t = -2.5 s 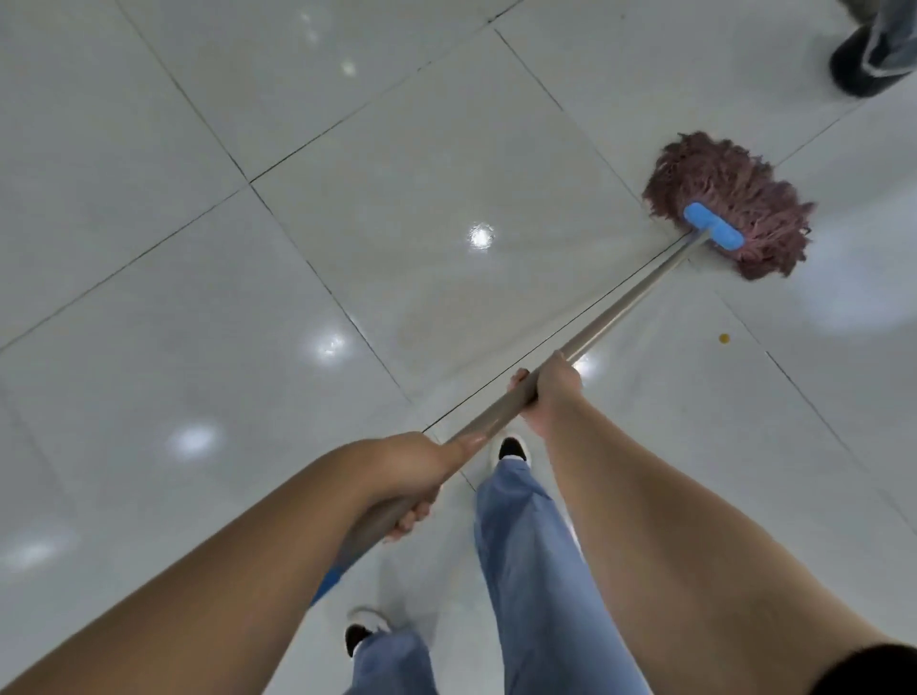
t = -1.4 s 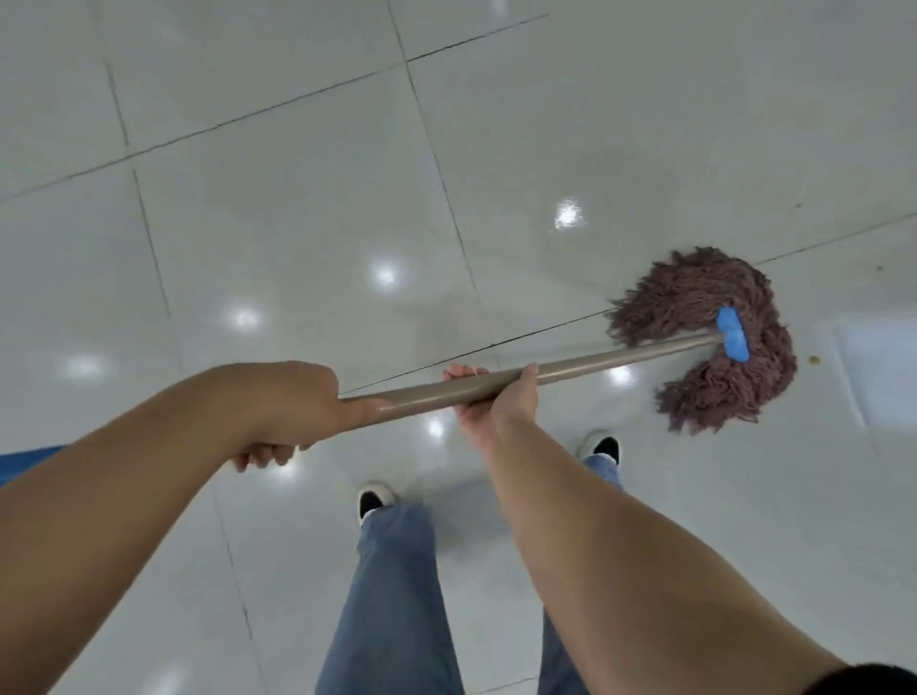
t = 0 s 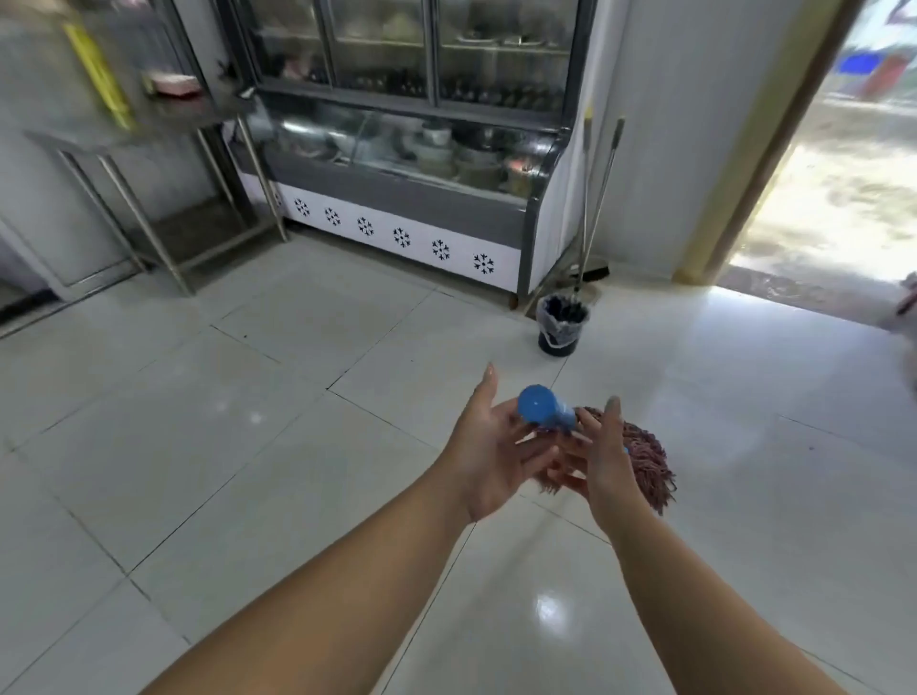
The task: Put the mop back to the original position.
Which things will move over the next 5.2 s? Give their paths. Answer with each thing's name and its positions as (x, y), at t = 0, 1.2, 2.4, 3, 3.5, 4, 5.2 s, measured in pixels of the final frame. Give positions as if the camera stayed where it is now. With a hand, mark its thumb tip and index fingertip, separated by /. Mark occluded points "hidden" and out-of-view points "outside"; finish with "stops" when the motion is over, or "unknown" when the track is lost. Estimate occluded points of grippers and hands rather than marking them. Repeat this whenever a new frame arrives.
string mop with blue grip: (580, 430) (773, 166) (837, 85) outside (868, 16) (794, 7) outside
left hand: (496, 367)/(563, 403) (818, 79)/(830, 79) (869, 54)/(863, 61) outside outside outside outside
right hand: (606, 396)/(557, 404) (798, 134)/(780, 126) outside outside outside outside outside

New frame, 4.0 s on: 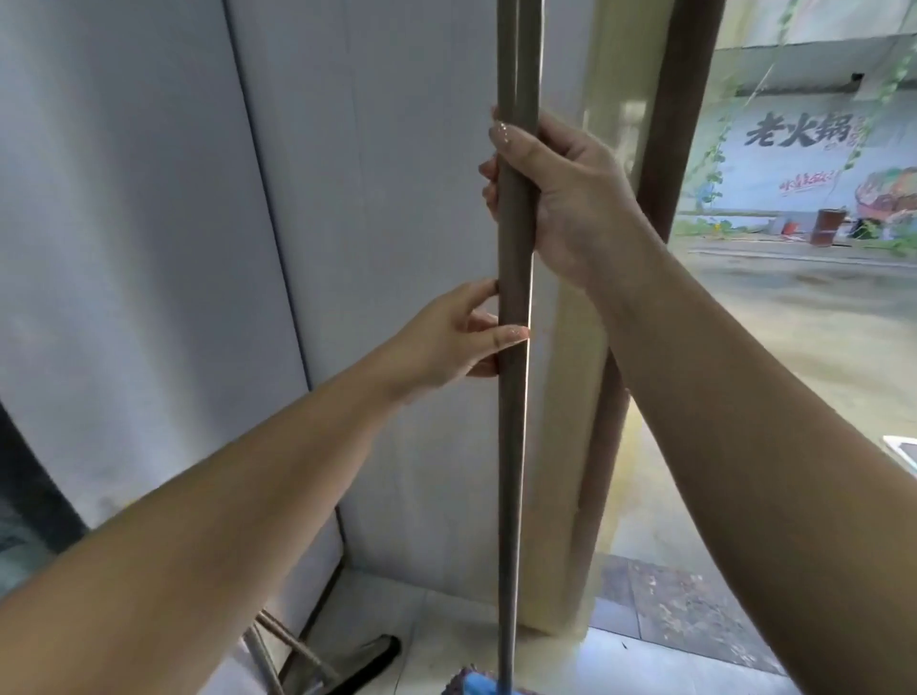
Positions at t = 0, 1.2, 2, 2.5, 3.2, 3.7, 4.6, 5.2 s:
string mop with blue grip: (513, 394) (339, 268) (336, 340) (346, 370) (350, 374) (352, 372) (307, 392) (337, 395)
left hand: (525, 329)/(537, 298) (339, 237)/(343, 212) (336, 313)/(335, 297) (349, 358)/(346, 351) (346, 358)/(336, 348) (351, 353)/(338, 342) (307, 345)/(299, 342) (339, 343)/(330, 333)
right hand: (486, 134)/(487, 123) (310, 141)/(309, 144) (313, 246)/(310, 237) (326, 307)/(324, 295) (334, 323)/(345, 331) (340, 330)/(337, 337) (280, 306)/(293, 320) (314, 313)/(320, 315)

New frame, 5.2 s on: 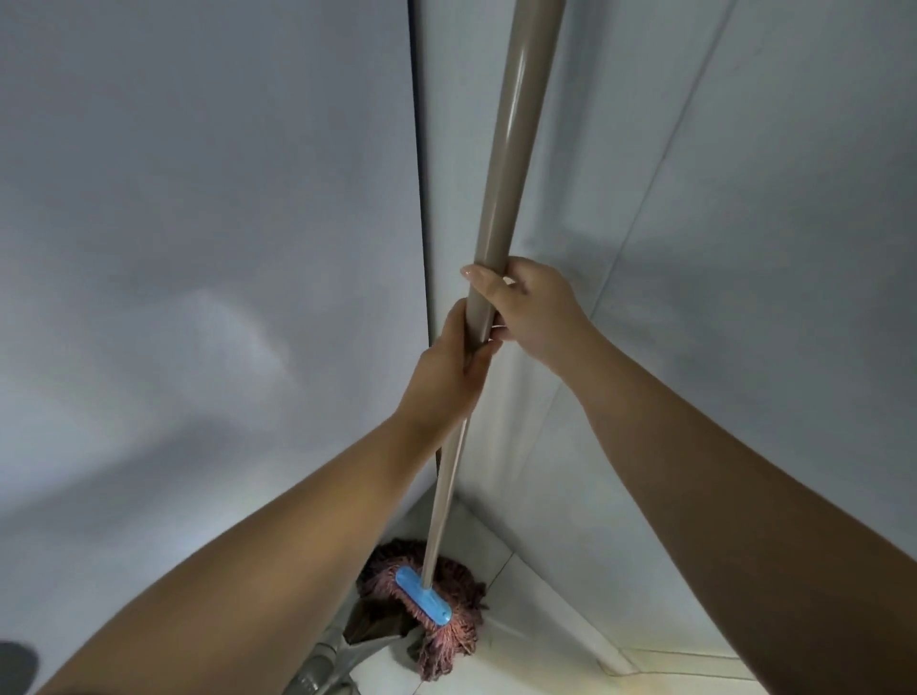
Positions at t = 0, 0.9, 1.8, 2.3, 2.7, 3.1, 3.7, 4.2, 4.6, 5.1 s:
string mop with blue grip: (463, 401) (518, 373) (521, 366) (509, 418) stops
gray broom with steel handle: (358, 638) (358, 638) (358, 638) (358, 638) (358, 638) (358, 638) (358, 638) (358, 638) outside outside
left hand: (493, 335)/(480, 297) (527, 365)/(510, 329) (524, 367)/(492, 335) (414, 530)/(429, 519) outside outside outside outside outside outside
right hand: (455, 262)/(465, 274) (506, 324)/(515, 371) (553, 337)/(547, 353) (504, 451)/(533, 508) outside outside outside outside outside outside

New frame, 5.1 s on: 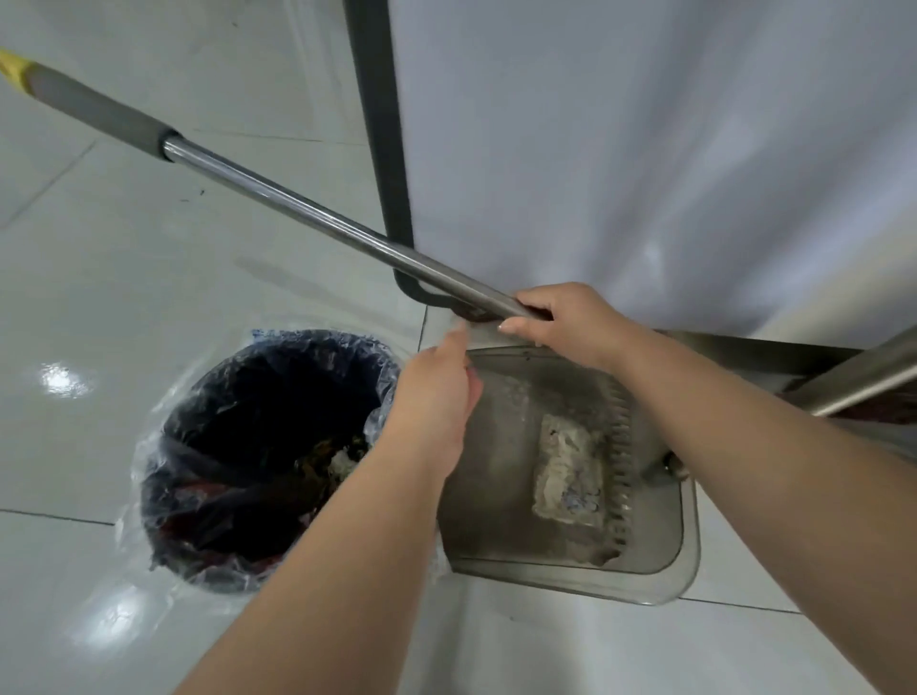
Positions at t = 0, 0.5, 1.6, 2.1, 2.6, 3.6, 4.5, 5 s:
gray broom with steel handle: (458, 284) (380, 181) hidden hidden outside hidden hidden hidden
long-handled dustpan: (566, 473) (566, 473) (687, 436) (840, 486) (904, 491) hidden hidden hidden
left hand: (457, 320)/(467, 354) (367, 130)/(369, 138) unknown
right hand: (496, 323)/(512, 329) (451, 253)/(442, 252) unknown

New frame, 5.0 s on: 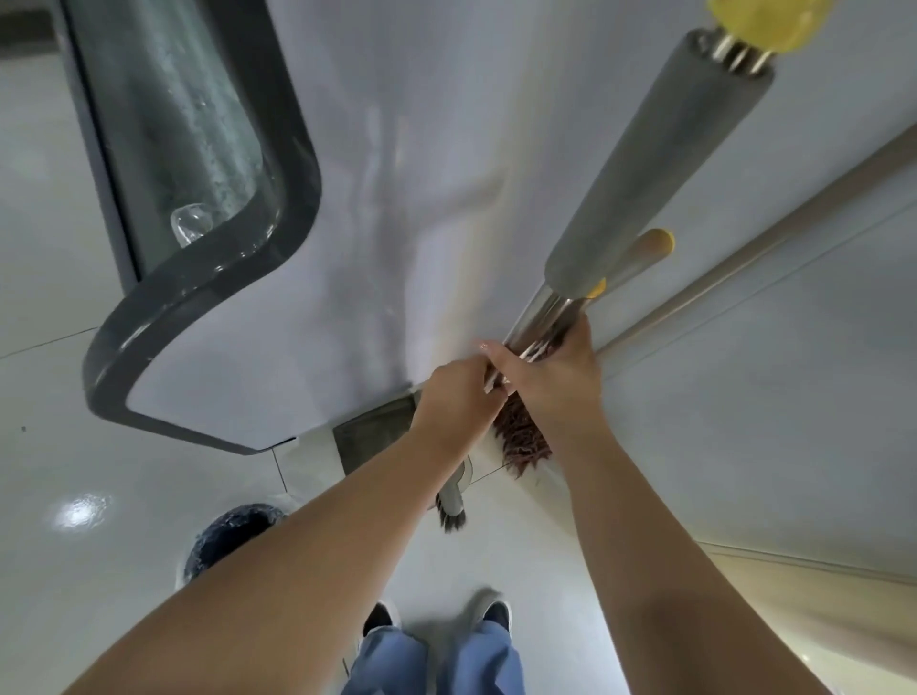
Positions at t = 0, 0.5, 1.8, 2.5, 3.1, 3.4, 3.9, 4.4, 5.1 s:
gray broom with steel handle: (509, 365) (515, 356) (585, 341) (583, 337) (536, 343) (524, 329) (512, 322) (439, 436) (439, 436)
long-handled dustpan: (401, 451) (416, 458) (361, 431) (361, 431) (399, 481) (385, 483) (392, 486) (388, 460) (388, 460)
small black trash bin with plastic liner: (232, 542) (232, 542) (232, 542) (232, 542) (232, 542) (232, 542) (232, 542) (232, 542) (242, 569)
left hand: (501, 372)/(490, 385) (516, 383)/(542, 336) (507, 361)/(537, 347) (512, 353)/(537, 345) (462, 337)/(487, 351) (348, 351)/(392, 379) (72, 602)/(165, 610) outside (170, 577)/(184, 589)
right hand: (476, 341)/(535, 312) (479, 347)/(532, 315) (531, 305)/(546, 322) (522, 305)/(541, 316) (508, 318)/(518, 330) (510, 320)/(539, 372) (489, 404)/(511, 478) (253, 590)/(253, 642) (284, 526)/(307, 536)

